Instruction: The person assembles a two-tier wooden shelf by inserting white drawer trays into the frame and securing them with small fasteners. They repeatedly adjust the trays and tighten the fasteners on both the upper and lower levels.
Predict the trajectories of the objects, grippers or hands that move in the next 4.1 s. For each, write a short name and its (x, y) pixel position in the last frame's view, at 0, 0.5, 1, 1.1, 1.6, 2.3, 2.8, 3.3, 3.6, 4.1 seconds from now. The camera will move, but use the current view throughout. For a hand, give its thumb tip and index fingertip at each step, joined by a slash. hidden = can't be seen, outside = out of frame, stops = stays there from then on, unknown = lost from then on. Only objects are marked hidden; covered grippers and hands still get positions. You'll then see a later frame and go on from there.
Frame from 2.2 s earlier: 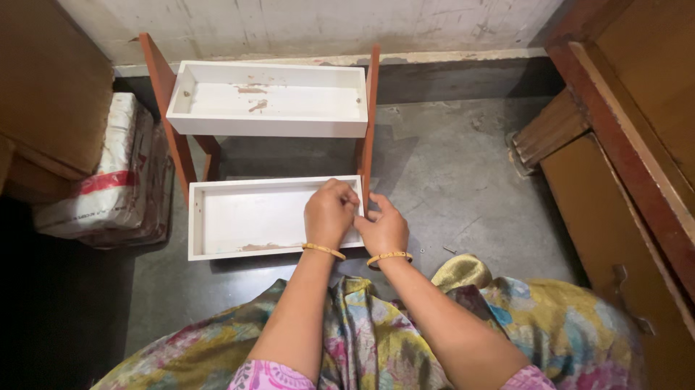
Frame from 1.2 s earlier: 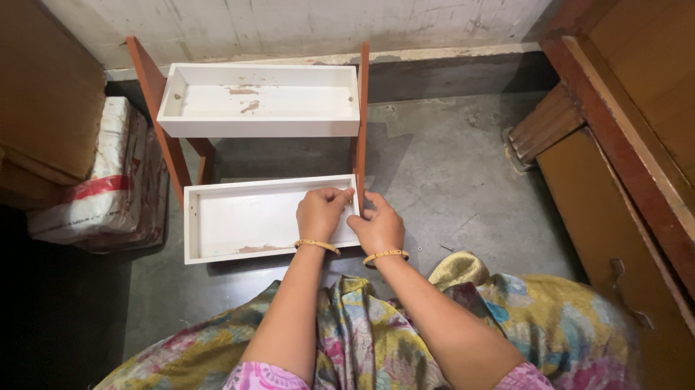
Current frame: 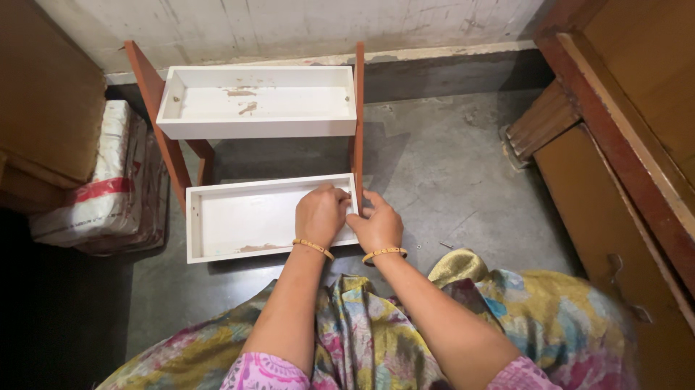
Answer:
two-tier wooden shelf with white trays: (265, 159) (276, 156) (277, 164) (277, 164) (278, 154) (300, 155) (303, 151) (311, 154) stops
small metal screw: (446, 246) hidden hidden hidden hidden hidden (219, 225) (224, 224) (225, 221) hidden
left hand: (347, 201)/(346, 199) (364, 231)/(371, 221) (373, 275)/(388, 254) (363, 261)/(373, 244) (209, 226)/(187, 213) (237, 227)/(246, 225) (211, 221)/(214, 219) (216, 215)/(218, 214) stops
right hand: (351, 217)/(362, 191) (409, 200)/(412, 197) (442, 238)/(443, 230) (426, 215)/(434, 216) (309, 235)/(307, 228) (252, 226)/(247, 226) (248, 269)/(264, 255) (253, 266)/(266, 256) stops

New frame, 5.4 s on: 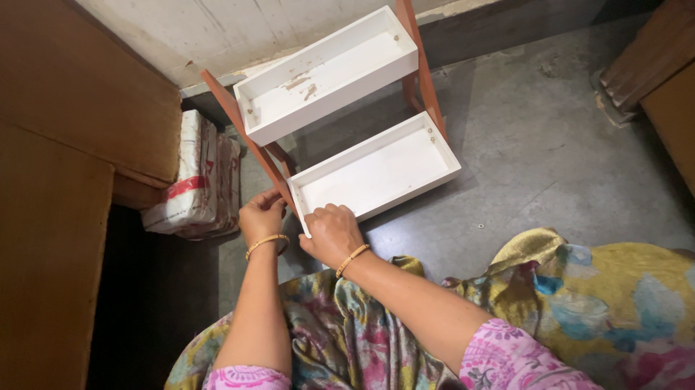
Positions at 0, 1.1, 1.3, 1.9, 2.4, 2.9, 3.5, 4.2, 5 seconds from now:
two-tier wooden shelf with white trays: (347, 128) (342, 124) (347, 124) (332, 125) (338, 118) stops
left hand: (281, 199)/(278, 190) (292, 202)/(265, 178) (300, 201)/(267, 189) (304, 218)/(292, 207) (290, 202)/(270, 195) (288, 206)/(284, 193) stops
right hand: (302, 239)/(311, 227) (319, 239)/(317, 236) (384, 216)/(391, 212) (467, 205)/(473, 201) (329, 174)/(329, 165) (292, 189)/(294, 181) (295, 183)/(294, 179) (315, 184)/(307, 182) (315, 184)/(305, 181)

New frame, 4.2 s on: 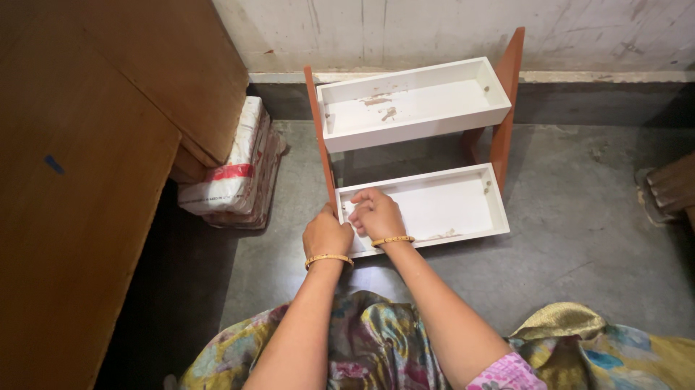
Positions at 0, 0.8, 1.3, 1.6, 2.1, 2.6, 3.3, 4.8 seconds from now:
left hand: (342, 226)/(338, 208) (343, 226)/(338, 207) (343, 226)/(338, 206) (344, 226)/(338, 208) (346, 225)/(340, 208) (347, 225)/(340, 211) (348, 224)/(339, 218) (339, 238)/(330, 223)
right hand: (364, 209)/(356, 204) (365, 209)/(355, 204) (358, 212)/(350, 198) (352, 213)/(346, 202) (348, 207)/(345, 207) (347, 210)/(347, 205) (350, 206)/(349, 210) (442, 286)/(428, 244)

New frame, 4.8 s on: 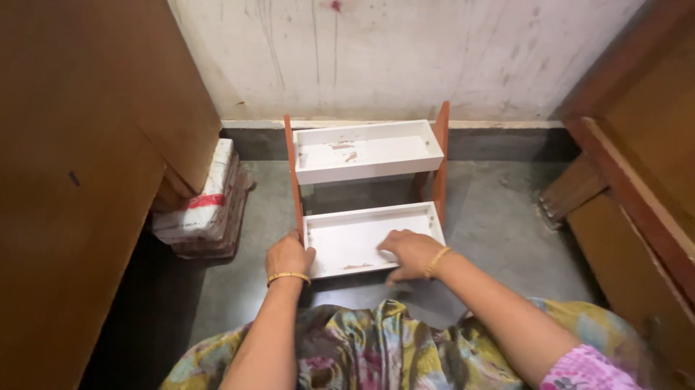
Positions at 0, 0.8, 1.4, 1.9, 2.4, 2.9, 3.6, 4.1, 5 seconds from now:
two-tier wooden shelf with white trays: (369, 191) (373, 203) (378, 205) (375, 204) (383, 220) (373, 217) (369, 222) stops
left hand: (309, 250)/(301, 239) (327, 300)/(327, 280) (307, 262)/(304, 245) (324, 257)/(302, 223) (359, 229)/(349, 198) (449, 178)/(444, 181) (448, 190)/(445, 177) (451, 189)/(444, 195) (452, 191)/(445, 196)
right hand: (395, 283)/(383, 251) (424, 277)/(416, 276) (428, 256)/(420, 229) (416, 214)/(416, 205) (457, 193)/(451, 188) (468, 193)/(460, 193) (466, 195)/(460, 196) (473, 197)/(463, 196) (473, 195)/(464, 194)

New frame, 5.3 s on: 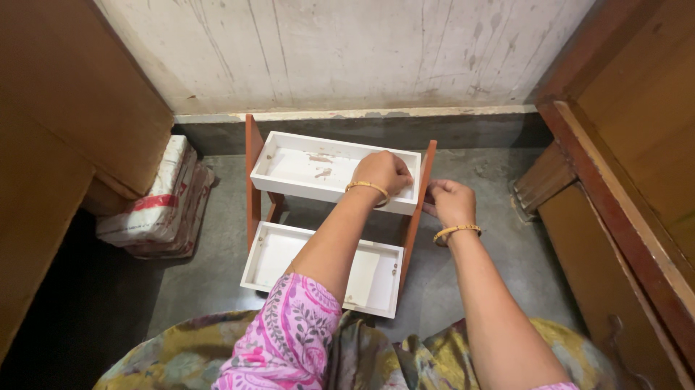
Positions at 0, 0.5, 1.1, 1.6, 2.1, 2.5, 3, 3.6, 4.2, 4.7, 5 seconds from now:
two-tier wooden shelf with white trays: (331, 219) (333, 219) (326, 221) (325, 222) (326, 223) (324, 221) (324, 220) (321, 219) (319, 219) (319, 218) (314, 219)
left hand: (409, 181)/(406, 179) (409, 193)/(400, 190) (402, 211)/(403, 205) (403, 212)/(392, 206) (403, 212)/(390, 205) (403, 213)/(398, 214) (403, 215)/(391, 211) (395, 208)/(385, 204) (397, 208)/(385, 206) stops
right hand: (434, 187)/(425, 184) (431, 196)/(427, 201) (424, 207)/(422, 213) (423, 209)/(421, 215) (422, 213)/(420, 214) (421, 213)/(418, 217) (419, 212)/(418, 215) (418, 207)/(414, 209) (416, 207)/(413, 210) (415, 207)/(412, 210) (399, 225)/(411, 214)

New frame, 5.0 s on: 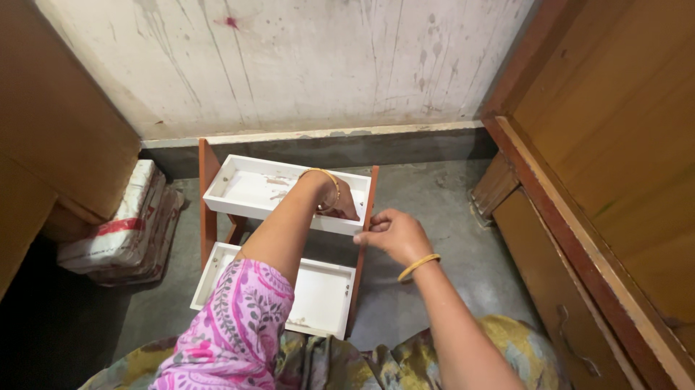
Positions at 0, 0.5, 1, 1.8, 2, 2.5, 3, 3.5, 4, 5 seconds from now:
two-tier wooden shelf with white trays: (280, 237) (289, 236) (293, 236) (303, 234) (305, 235) (304, 241) (310, 241) (310, 246) stops
left hand: (357, 223)/(346, 224) (361, 219)/(350, 216) (364, 217)/(350, 213) (225, 198)/(207, 183) (226, 203)/(221, 188) (228, 210)/(223, 192) (222, 222)/(217, 218) stops
right hand: (361, 239)/(374, 228) (367, 226)/(376, 218) (370, 225)/(380, 222) (273, 184)/(274, 181) (244, 187)/(246, 188) (241, 197)/(244, 196) (244, 210)/(248, 209) (244, 222)/(247, 222) (245, 208)/(245, 213) (246, 207)/(245, 208)

